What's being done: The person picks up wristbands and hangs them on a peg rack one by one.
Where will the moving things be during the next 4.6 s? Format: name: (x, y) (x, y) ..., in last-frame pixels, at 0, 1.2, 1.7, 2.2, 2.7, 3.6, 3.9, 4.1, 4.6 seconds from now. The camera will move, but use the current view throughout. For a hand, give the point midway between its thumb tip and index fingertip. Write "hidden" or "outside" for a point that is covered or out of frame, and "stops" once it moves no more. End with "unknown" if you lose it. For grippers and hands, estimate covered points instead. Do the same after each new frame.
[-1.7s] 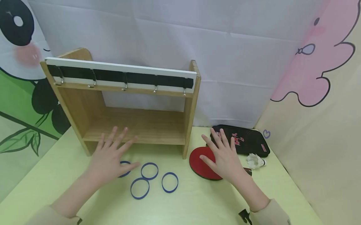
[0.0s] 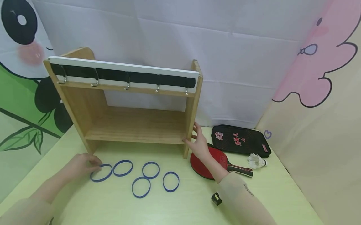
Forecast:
blue wristband: (102, 173) (92, 155) (87, 131) (64, 95) (62, 91) (68, 93) stops
left hand: (97, 167) (89, 146) (79, 122) (51, 81) (49, 80) (63, 85) (88, 103) (101, 116) (117, 146)

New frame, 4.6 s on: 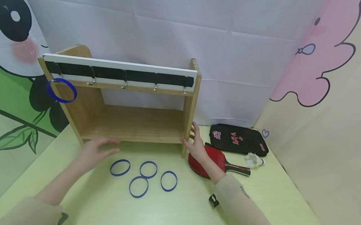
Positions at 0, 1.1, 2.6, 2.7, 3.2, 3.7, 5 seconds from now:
blue wristband: (120, 167) (120, 167) (120, 146) (117, 141) (105, 112) (90, 91) (95, 95)
left hand: (114, 146) (115, 161) (112, 139) (109, 134) (87, 108) (71, 92) (111, 118)

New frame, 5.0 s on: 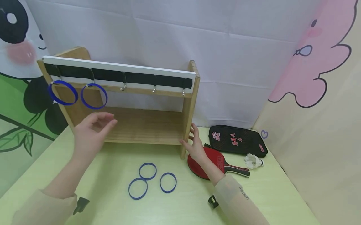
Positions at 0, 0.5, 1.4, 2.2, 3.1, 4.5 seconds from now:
blue wristband: (138, 189) (138, 189) (138, 189) (136, 189) (134, 173) (122, 102)
left hand: (111, 119) (127, 142) (133, 178) (134, 178) (132, 164) (104, 95)

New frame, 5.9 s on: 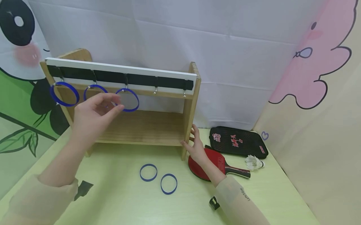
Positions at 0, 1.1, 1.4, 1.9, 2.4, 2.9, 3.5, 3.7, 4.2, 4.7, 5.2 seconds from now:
blue wristband: (148, 173) (148, 173) (148, 173) (148, 173) (148, 172) (150, 172) (148, 169) (148, 170) (150, 164) (151, 150) (152, 122)
left hand: (117, 103) (142, 149) (141, 158) (140, 168) (137, 175) (138, 174) (142, 169) (142, 168) (144, 159) (145, 144) (140, 116)

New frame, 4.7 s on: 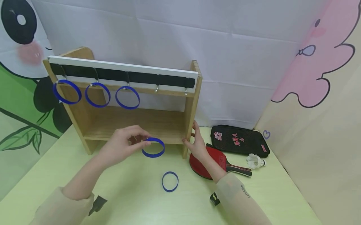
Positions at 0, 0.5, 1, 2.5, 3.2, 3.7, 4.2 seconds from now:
blue wristband: (153, 148) (153, 120) (153, 98) stops
left hand: (146, 142) (142, 114) (138, 97) (156, 133) (162, 164) (161, 177) (160, 179)

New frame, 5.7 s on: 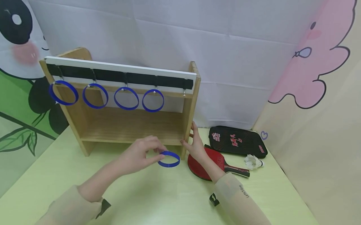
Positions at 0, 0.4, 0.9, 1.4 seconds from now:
blue wristband: (169, 159) (172, 138) (178, 109) (178, 100)
left hand: (161, 155) (161, 134) (162, 110) (164, 104)

